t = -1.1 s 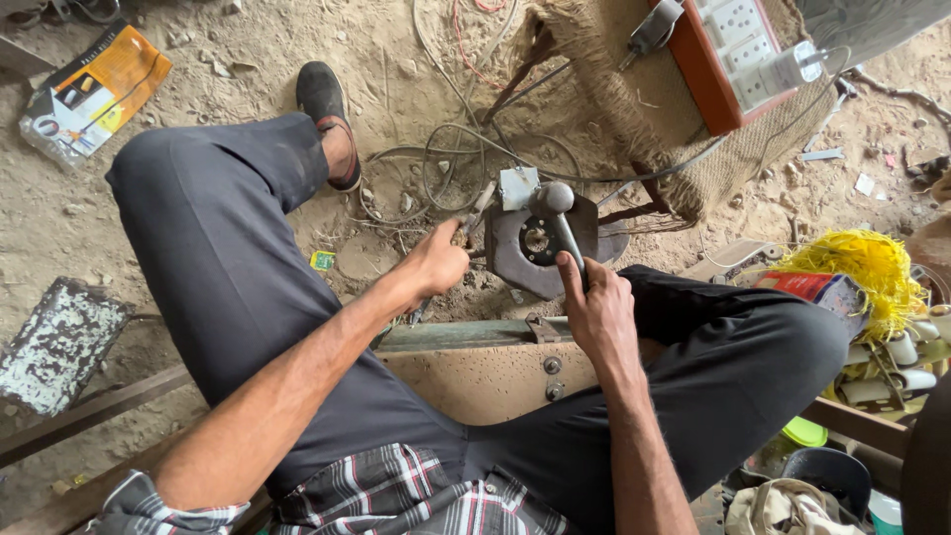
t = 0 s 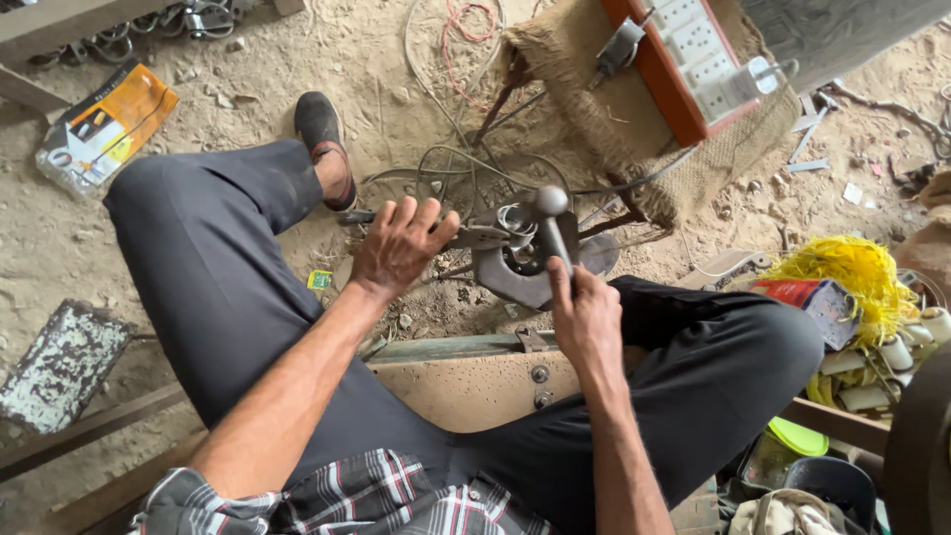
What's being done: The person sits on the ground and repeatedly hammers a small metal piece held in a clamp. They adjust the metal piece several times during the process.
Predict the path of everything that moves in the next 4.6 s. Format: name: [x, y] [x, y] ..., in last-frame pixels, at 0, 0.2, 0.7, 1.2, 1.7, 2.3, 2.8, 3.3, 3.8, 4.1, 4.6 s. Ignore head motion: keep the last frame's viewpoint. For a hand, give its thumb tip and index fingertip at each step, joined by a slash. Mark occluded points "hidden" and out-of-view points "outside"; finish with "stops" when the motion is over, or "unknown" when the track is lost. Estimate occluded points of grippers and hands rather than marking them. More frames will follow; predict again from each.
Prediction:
ball-peen hammer: [556, 233] [544, 242] [541, 240] [544, 236] [521, 244] [529, 239] [529, 231] [537, 227] [544, 235] [548, 228] [529, 241]
locking pliers clamp: [443, 232] [443, 231] [445, 255] [448, 253] [456, 252] [461, 257] [461, 256] [447, 248] [440, 233] [442, 233] [447, 235]
small metal ring piece: [516, 224] [517, 227] [507, 223] [493, 225] [496, 226] [504, 234] [508, 234] [495, 223] [484, 206] stops
left hand: [432, 220]/[444, 213] [421, 215]/[450, 207] [425, 291]/[436, 236] [443, 274]/[447, 271] [446, 279]/[437, 244] [455, 279]/[445, 250] [454, 277]/[445, 249] [442, 264]/[441, 249] [435, 253]/[433, 240] stops
right hand: [555, 259]/[557, 293] [546, 261]/[556, 298] [542, 266]/[550, 298] [540, 261]/[548, 294] [526, 266]/[541, 297] [531, 261]/[539, 296] [530, 256]/[540, 295] [541, 251]/[541, 292] [550, 260]/[552, 293] [548, 257]/[539, 283] [535, 271]/[536, 302]

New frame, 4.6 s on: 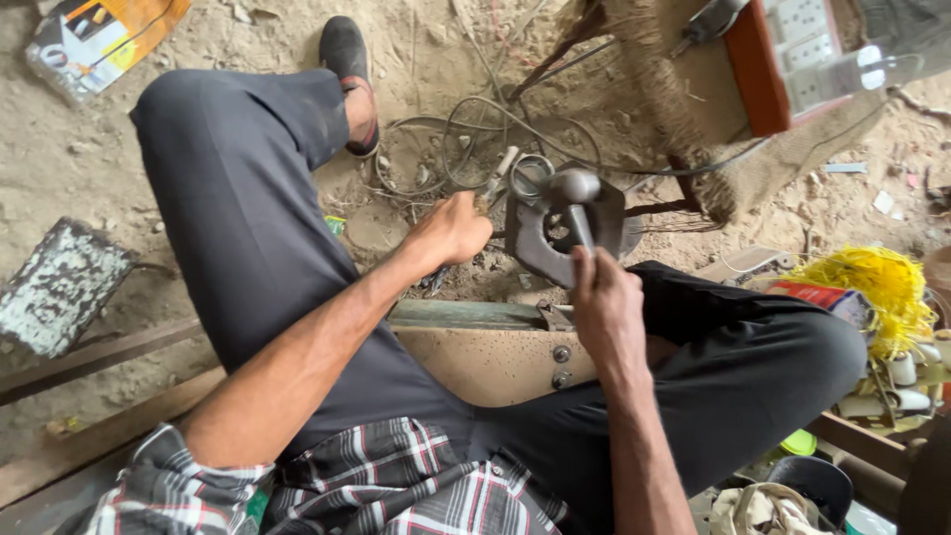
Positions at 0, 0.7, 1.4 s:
locking pliers clamp: [484, 201] [489, 206] [468, 160]
small metal ring piece: [532, 177] [536, 184] [510, 113]
left hand: [476, 223]/[466, 205] [482, 228]/[471, 197] [468, 182]/[471, 188]
right hand: [582, 253]/[575, 286] [573, 253]/[577, 284] [586, 257]/[620, 231]

